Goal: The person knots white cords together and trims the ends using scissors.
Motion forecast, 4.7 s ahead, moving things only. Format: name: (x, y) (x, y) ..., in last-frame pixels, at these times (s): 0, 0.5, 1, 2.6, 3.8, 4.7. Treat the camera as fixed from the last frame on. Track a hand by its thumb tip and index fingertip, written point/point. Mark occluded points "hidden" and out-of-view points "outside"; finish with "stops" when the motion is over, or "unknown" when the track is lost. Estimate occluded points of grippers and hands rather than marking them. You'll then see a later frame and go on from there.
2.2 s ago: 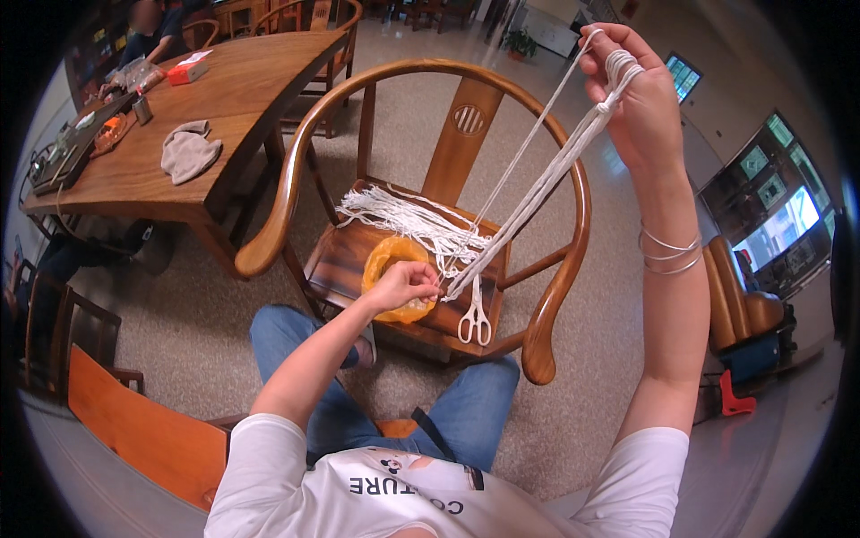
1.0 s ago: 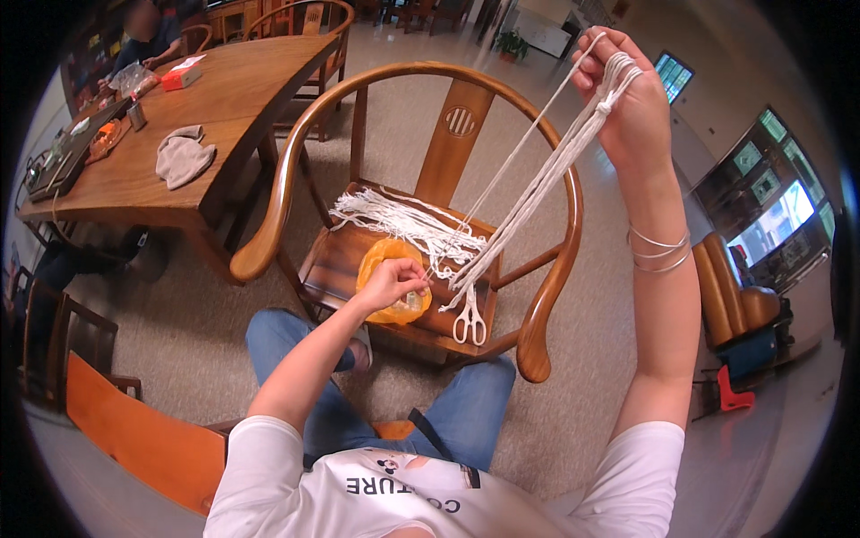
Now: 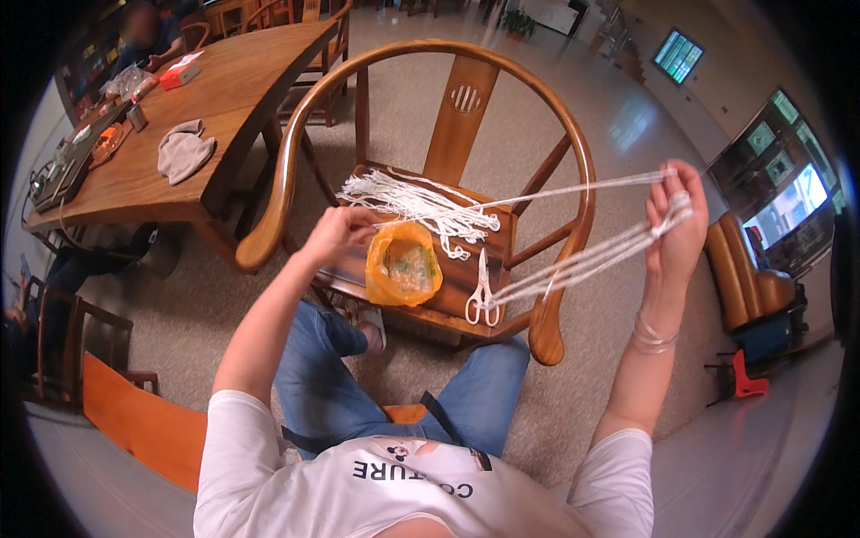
looped white cord bundle: (605, 249) (540, 269) (406, 225) (300, 147) (466, 94) (495, 102)
left hand: (372, 230)/(372, 226) (342, 174)/(341, 169) (301, 54)/(307, 45) unknown
right hand: (671, 175)/(666, 166) (600, 272)/(601, 274) (514, 276)/(514, 273) (386, 233)/(377, 230) (500, 9)/outside outside

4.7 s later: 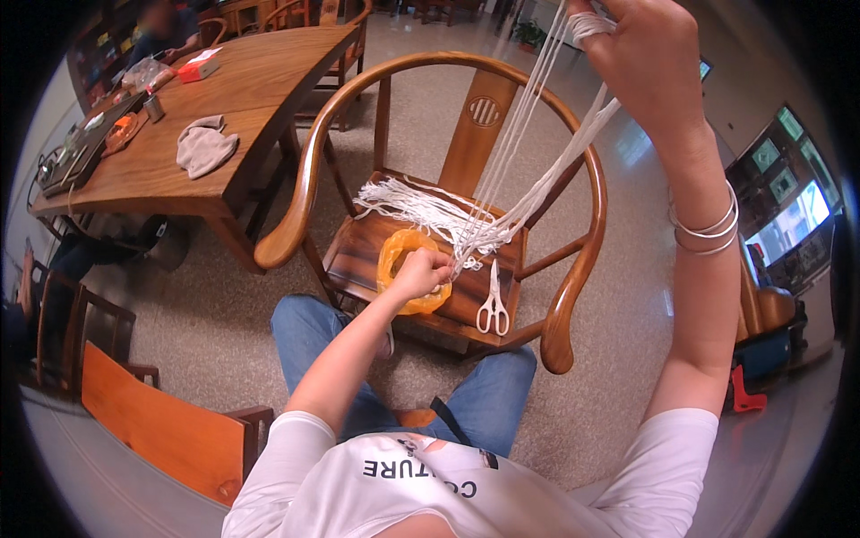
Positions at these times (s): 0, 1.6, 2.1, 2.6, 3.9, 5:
looped white cord bundle: (524, 121) (567, 150) (578, 156) (583, 139) (581, 155) (594, 218)
left hand: (449, 270)/(453, 267) (462, 259)/(470, 260) (457, 267)/(464, 272) (446, 278)/(450, 280) (464, 278)/(472, 281) (373, 207)/(375, 204)
right hand: outside outside outside (680, 29)/(678, 26) outside (694, 238)/(692, 232)

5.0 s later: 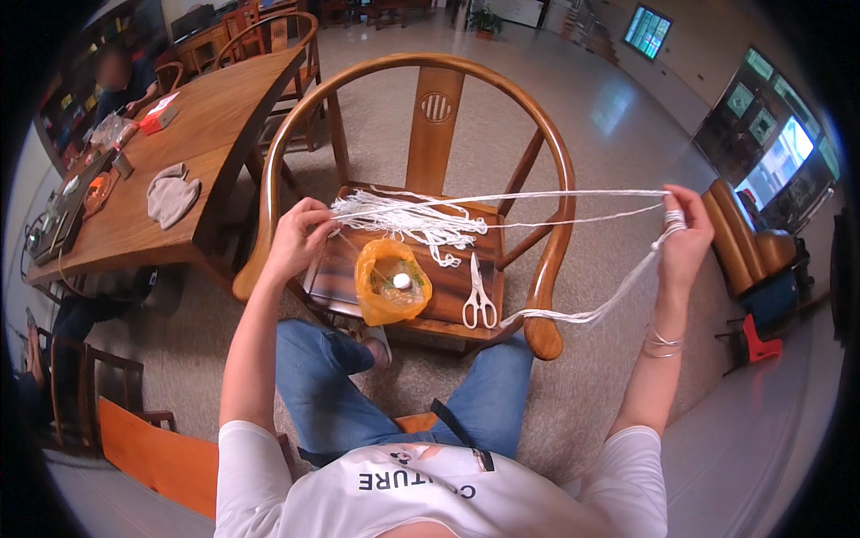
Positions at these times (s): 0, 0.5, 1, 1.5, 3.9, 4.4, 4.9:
looped white cord bundle: (551, 195) (494, 227) (347, 192) (322, 164) (256, 195) (235, 213) (232, 237)
left hand: (332, 225)/(334, 222) (284, 181)/(285, 177) (219, 92)/(220, 86) (222, 43)/(243, 21) unknown
right hand: (668, 196)/(665, 190) (593, 259)/(592, 256) (487, 278)/(485, 276) (404, 279)/(401, 278) (374, 301)/(360, 288) (350, 317)/(336, 309) (381, 257)/(374, 253)

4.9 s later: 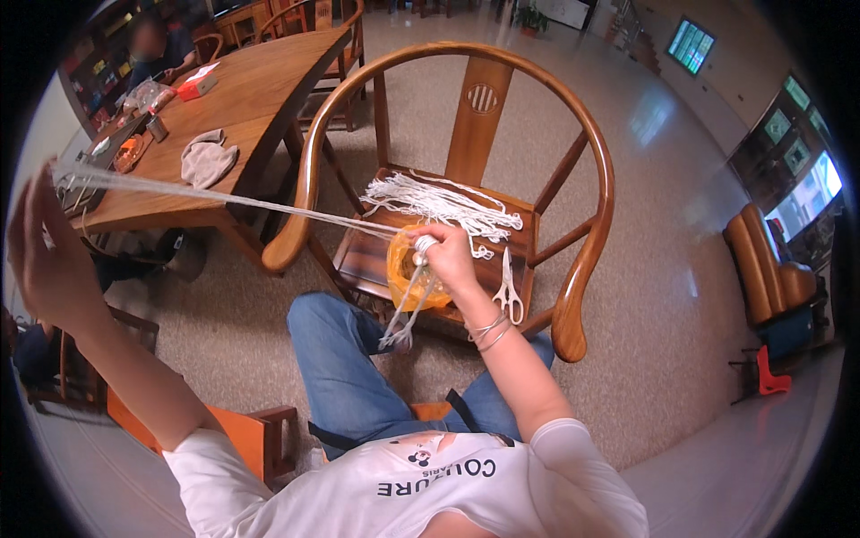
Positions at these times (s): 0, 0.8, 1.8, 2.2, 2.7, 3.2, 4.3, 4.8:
looped white cord bundle: (269, 206) (374, 180) (462, 86) (480, 79) (500, 78) (531, 78) (545, 110) (546, 120)
right hand: (419, 240)/(412, 236) (474, 127)/(470, 122) outside outside outside outside (610, 17)/(596, 19) (602, 32)/(594, 38)

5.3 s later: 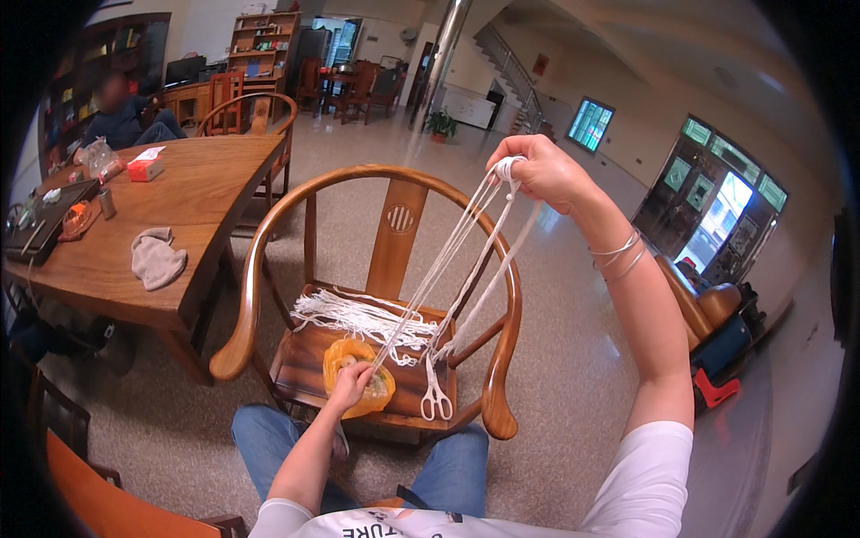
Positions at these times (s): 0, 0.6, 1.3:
right hand: (498, 170)/(491, 172) (504, 167)/(494, 169) (515, 169)/(504, 170)

